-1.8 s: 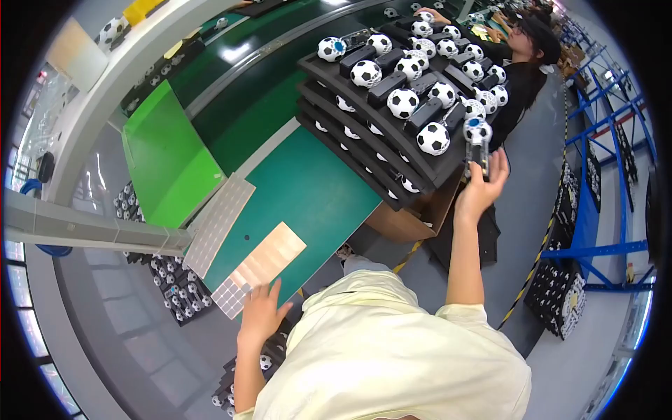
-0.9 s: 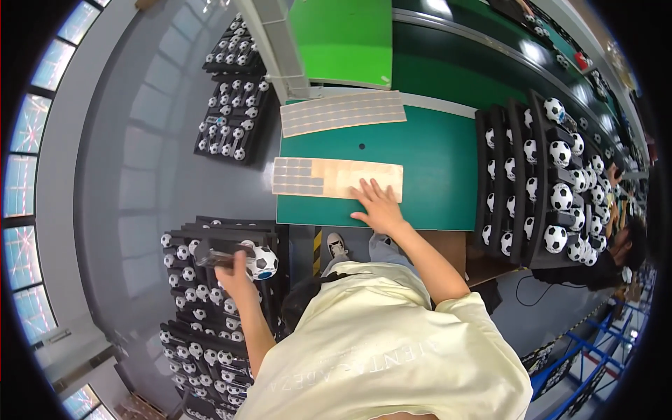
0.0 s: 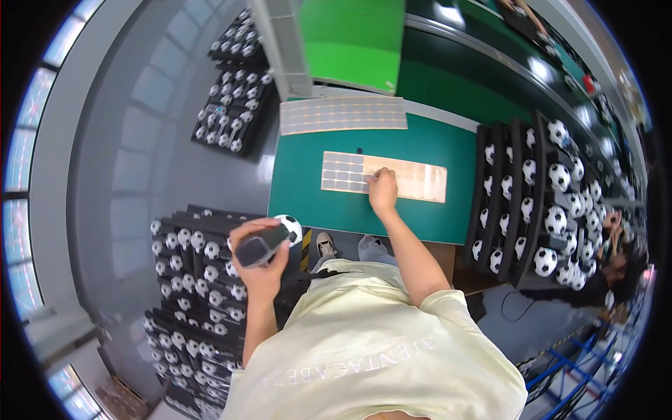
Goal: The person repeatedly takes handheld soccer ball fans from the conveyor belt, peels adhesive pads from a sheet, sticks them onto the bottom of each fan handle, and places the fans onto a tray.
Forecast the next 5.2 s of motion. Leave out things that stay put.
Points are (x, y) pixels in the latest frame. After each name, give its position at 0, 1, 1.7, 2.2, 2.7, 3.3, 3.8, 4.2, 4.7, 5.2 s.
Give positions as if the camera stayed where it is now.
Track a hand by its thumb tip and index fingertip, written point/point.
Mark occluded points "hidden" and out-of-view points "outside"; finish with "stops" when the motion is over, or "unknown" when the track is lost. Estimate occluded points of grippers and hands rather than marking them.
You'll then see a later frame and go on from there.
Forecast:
soccer ball fan with black handle: (269, 240) (267, 294) (452, 210) (438, 194) (423, 178) (414, 173) (420, 171) (430, 178) (401, 175) (481, 90)
gray adhesive pad: hidden (383, 159) (500, 234) (494, 211) (465, 195) (452, 190) (458, 188) (455, 181) hidden hidden
left hand: (287, 242)/(259, 226) (289, 282)/(263, 275) (471, 219)/(478, 196) unknown
right hand: (373, 179)/(379, 177) (384, 158)/(382, 158) (510, 227)/(515, 221) (504, 205)/(511, 201) (479, 190)/(487, 188) (466, 183)/(473, 182) (470, 184)/(480, 184) (466, 171)/(471, 168) (443, 183)/(432, 192) (465, 105)/(479, 105)

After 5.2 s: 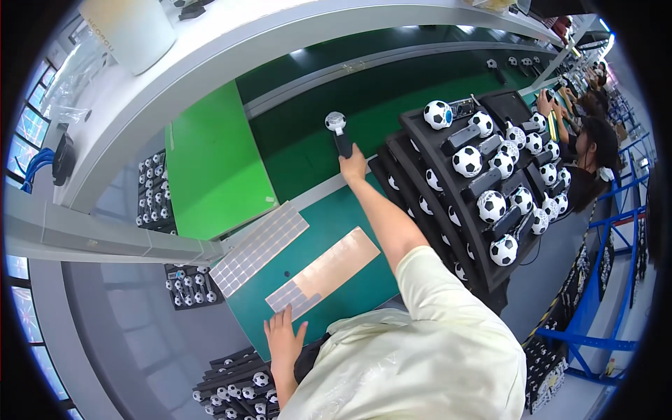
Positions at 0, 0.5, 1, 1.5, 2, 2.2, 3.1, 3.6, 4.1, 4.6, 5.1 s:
soccer ball fan with black handle: (340, 135) (347, 151) stops
soccer ball fan with black handle: (450, 111) (450, 116) (278, 311) (250, 360) (255, 358) (255, 358) (289, 344) (306, 340) (306, 342) (307, 343) (323, 328)
gray adhesive pad: hidden hidden hidden (316, 299) (316, 299) (316, 299) (324, 360) (325, 350) (325, 352) (325, 353) (327, 324)
left hand: (304, 324)/(287, 306) (309, 312)/(295, 291) (257, 337)/(229, 290) (264, 358)/(224, 358) (275, 355)/(232, 355) (276, 354)/(233, 355) (324, 325)/(286, 322) (343, 317)/(317, 319) (341, 317)/(319, 321) (342, 320)/(319, 323) (339, 327)/(320, 306)
right hand: (341, 155)/(353, 143) (428, 115)/(439, 99) (332, 260)/(306, 270) (323, 295)/(320, 288) (322, 292)/(322, 287) (323, 294)/(323, 289) (338, 346)/(343, 332) (338, 336)/(350, 326) (339, 337)/(351, 327) (337, 339)/(350, 330) (337, 308)/(333, 305)

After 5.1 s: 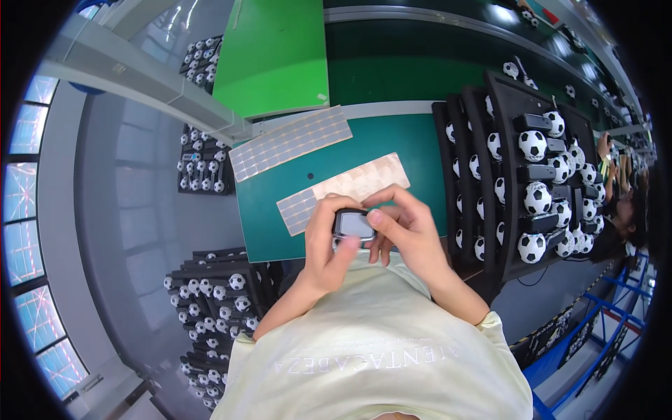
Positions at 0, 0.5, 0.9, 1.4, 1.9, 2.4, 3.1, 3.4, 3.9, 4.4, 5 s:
soccer ball fan with black handle: (353, 225) (358, 151) (411, 61) (428, 69) stops
soccer ball fan with black handle: (543, 124) (543, 124) (543, 124) (539, 120) (385, 123) (244, 252) (253, 254) (271, 241) (295, 225) (323, 214) (325, 212)
gray adhesive pad: hidden hidden hidden hidden hidden hidden (324, 190) (326, 189) (345, 217) (368, 237) (356, 234)
left hand: (363, 236)/(352, 204) (362, 215)/(362, 182) (311, 250)/(304, 226) (335, 224)/(335, 198) (345, 201)/(336, 165) (259, 241)/(239, 235) (279, 248)/(258, 236) (300, 238)/(279, 221) (322, 222)/(301, 202) (359, 224)/(341, 194) (361, 223)/(344, 192)
right hand: (371, 213)/(366, 210) (374, 166)/(372, 170) (399, 83)/(417, 69) (510, 117)/(525, 112) (433, 179)/(419, 146) (320, 202)/(319, 191) (325, 194)/(328, 185) (326, 194)/(330, 185) (350, 207)/(356, 202) (382, 234)/(395, 225) (369, 224)/(382, 217)

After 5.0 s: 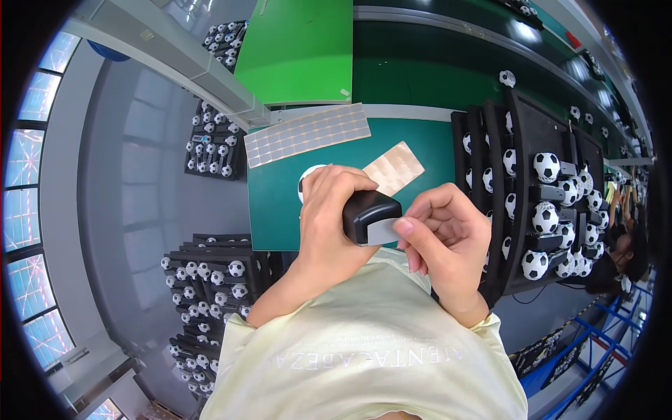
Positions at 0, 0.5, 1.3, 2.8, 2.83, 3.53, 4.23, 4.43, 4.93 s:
soccer ball fan with black handle: (354, 207) (356, 204) (359, 207) (387, 162) (394, 150) (460, 77) stops
soccer ball fan with black handle: (555, 168) (555, 168) (555, 168) (555, 168) (555, 168) (564, 167) (306, 196) (247, 218) (253, 230)
left hand: (383, 222)/(372, 189) (382, 219)/(374, 186) (388, 223)/(378, 188) (390, 216)/(396, 175) (384, 215)/(388, 175) (332, 224)/(332, 201) (259, 171)/(279, 161) (230, 205)/(226, 200) (261, 220)/(238, 212)
right hand: (398, 224)/(410, 218) (398, 221)/(410, 215) (400, 225)/(410, 221) (401, 179)/(390, 177) (405, 166)/(397, 163) (539, 154)/(560, 155) (344, 230)/(332, 196) (334, 215)/(332, 200) (337, 205)/(339, 198)

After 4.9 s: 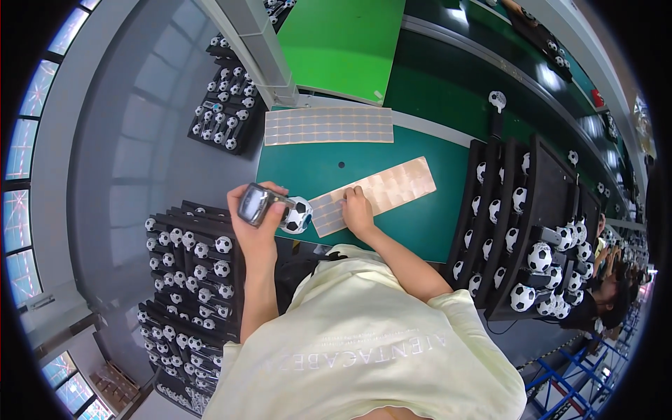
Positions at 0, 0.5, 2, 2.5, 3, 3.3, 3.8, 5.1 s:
soccer ball fan with black handle: (274, 210) (310, 208) (364, 206) (363, 207) (406, 224) (410, 235) (414, 236) (453, 240)
gray adhesive pad: hidden (340, 205) hidden hidden (422, 258) (419, 261) hidden (415, 237)
left hand: (283, 201)/(258, 188) (342, 210)/(308, 181) (381, 212)/(364, 179) (380, 213)/(364, 180) (411, 240)/(414, 203) (411, 249)/(420, 217) (406, 244)/(421, 218) (420, 246)/(417, 189)
right hand: (344, 202)/(347, 196) (346, 199)/(351, 198) (341, 203)/(345, 199) (353, 180)/(352, 182) (436, 255)/(450, 249) (431, 252)/(445, 250) unknown

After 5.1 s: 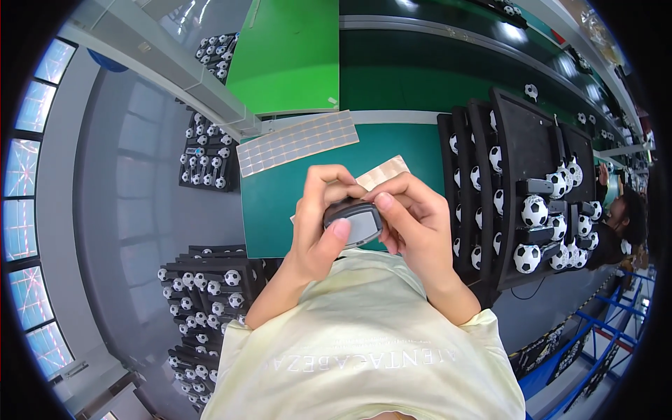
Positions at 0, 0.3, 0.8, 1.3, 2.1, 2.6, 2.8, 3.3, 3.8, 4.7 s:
soccer ball fan with black handle: (351, 222) (352, 182) (410, 81) (456, 73) stops
soccer ball fan with black handle: (545, 186) (545, 186) (545, 186) (549, 183) (301, 196) (256, 247) (266, 237) (272, 232) (286, 232) (338, 212)
partly used adhesive pad sheet: (353, 196) (353, 196) (353, 196) (353, 196) (353, 196) (362, 191) (367, 188) stops
gray adhesive pad: hidden hidden hidden hidden hidden (339, 204) (339, 204) (339, 204) (340, 203) (337, 245)
left hand: (361, 235)/(353, 182) (396, 219)/(381, 169) (319, 237)/(314, 208) (315, 219)/(312, 193) (333, 200)/(325, 174) (264, 234)/(238, 225) (280, 229)/(257, 219) (297, 227)/(271, 215) (313, 229)/(286, 212) (362, 220)/(352, 193)
right hand: (381, 197)/(375, 192) (399, 193)/(384, 203) (401, 94)/(399, 96) (514, 158)/(544, 151) (356, 227)/(343, 215) (368, 204)/(356, 183) (361, 197)/(355, 182) (348, 202)/(352, 197) (346, 200)/(351, 198) (381, 233)/(396, 224)

